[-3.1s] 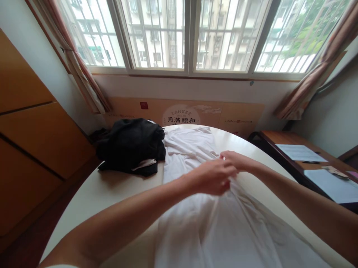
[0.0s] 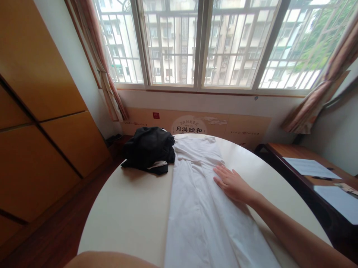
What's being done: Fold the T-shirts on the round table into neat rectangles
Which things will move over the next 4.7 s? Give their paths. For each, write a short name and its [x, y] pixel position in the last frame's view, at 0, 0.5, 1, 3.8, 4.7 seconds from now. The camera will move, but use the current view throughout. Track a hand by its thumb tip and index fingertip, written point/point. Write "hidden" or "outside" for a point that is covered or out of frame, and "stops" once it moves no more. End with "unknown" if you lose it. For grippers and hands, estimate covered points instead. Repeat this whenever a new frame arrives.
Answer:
white T-shirt: [204, 197] [205, 187] [205, 190] [200, 188] [206, 189]
right hand: [215, 178]/[213, 170] [217, 177]/[216, 169] [217, 178]/[216, 170] [204, 193]/[211, 201] [209, 248]/[209, 216]

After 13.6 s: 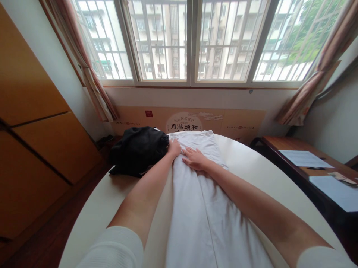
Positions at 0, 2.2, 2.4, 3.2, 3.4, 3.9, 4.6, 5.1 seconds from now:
white T-shirt: [204, 194] [205, 198] [204, 195] [202, 174] [205, 179] [217, 207] [210, 182] [209, 184]

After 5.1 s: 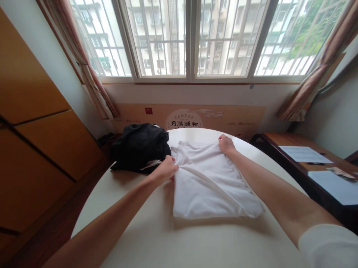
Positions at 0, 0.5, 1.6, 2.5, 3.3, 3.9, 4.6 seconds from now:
white T-shirt: [208, 179] [210, 179] [208, 182] [203, 182] [207, 183] [209, 182] [210, 188]
left hand: [180, 169]/[177, 161] [191, 175]/[192, 174] [179, 180]/[174, 184] [170, 178]/[169, 185] [183, 193]/[170, 204] [176, 216]/[168, 221] [169, 233]/[162, 235]
right hand: [220, 139]/[218, 140] [215, 141]/[217, 141] [215, 143]/[217, 140] [188, 143]/[187, 143] [193, 147]/[192, 142] [250, 206]/[251, 190] [270, 220]/[265, 214]

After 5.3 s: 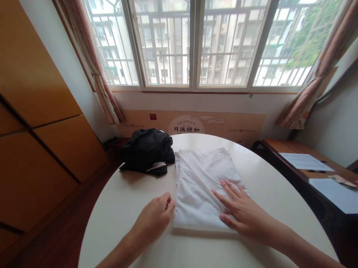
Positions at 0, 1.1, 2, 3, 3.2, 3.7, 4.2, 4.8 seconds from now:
white T-shirt: [209, 188] [210, 188] [211, 190] [208, 185] [208, 187] [212, 187] [211, 186] [228, 170]
left hand: [172, 202]/[169, 209] [177, 191]/[174, 199] [196, 164]/[192, 157] [204, 231]/[206, 235] [204, 230]/[206, 235] [197, 199]/[194, 182] [191, 205]/[180, 184] [205, 188]/[202, 172]
right hand: [219, 216]/[212, 191] [215, 229]/[207, 194] [208, 170]/[209, 159] [176, 202]/[167, 190] [186, 177]/[180, 168] [217, 152]/[217, 148] unknown

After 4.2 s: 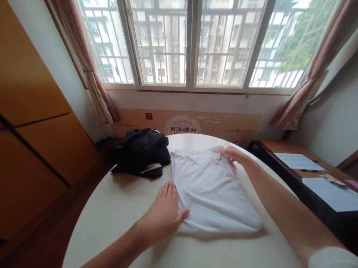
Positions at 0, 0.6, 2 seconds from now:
white T-shirt: [209, 189] [226, 172] [235, 167]
left hand: [188, 210]/[176, 187] [203, 191]/[199, 174] [156, 145]/[151, 141]

